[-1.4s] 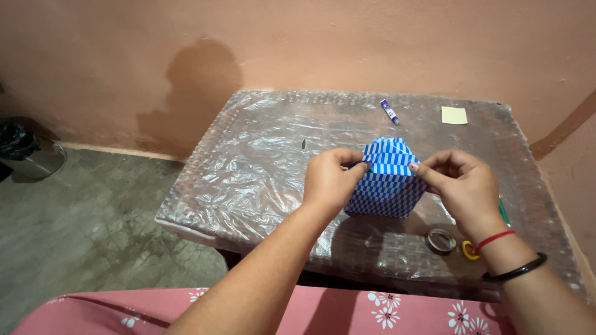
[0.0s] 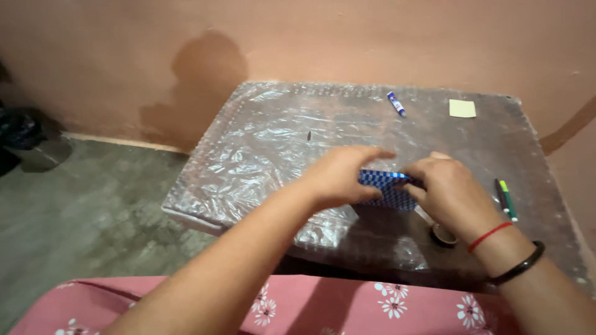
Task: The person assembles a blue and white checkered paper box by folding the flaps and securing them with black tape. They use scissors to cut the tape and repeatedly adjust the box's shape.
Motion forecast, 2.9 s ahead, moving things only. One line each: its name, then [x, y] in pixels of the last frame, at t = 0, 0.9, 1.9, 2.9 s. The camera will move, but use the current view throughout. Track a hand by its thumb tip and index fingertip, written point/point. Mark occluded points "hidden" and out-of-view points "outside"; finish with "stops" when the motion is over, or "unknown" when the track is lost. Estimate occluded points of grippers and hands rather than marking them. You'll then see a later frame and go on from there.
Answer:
blue and white checkered paper box: [386, 190] [356, 183] [350, 182] [351, 179]
left hand: [375, 192]/[391, 153] [344, 207]/[353, 191] [333, 215]/[334, 211] [353, 229]/[351, 199]
right hand: [406, 188]/[402, 176] [379, 211]/[361, 191] [374, 217]/[361, 199] [372, 221]/[358, 196]

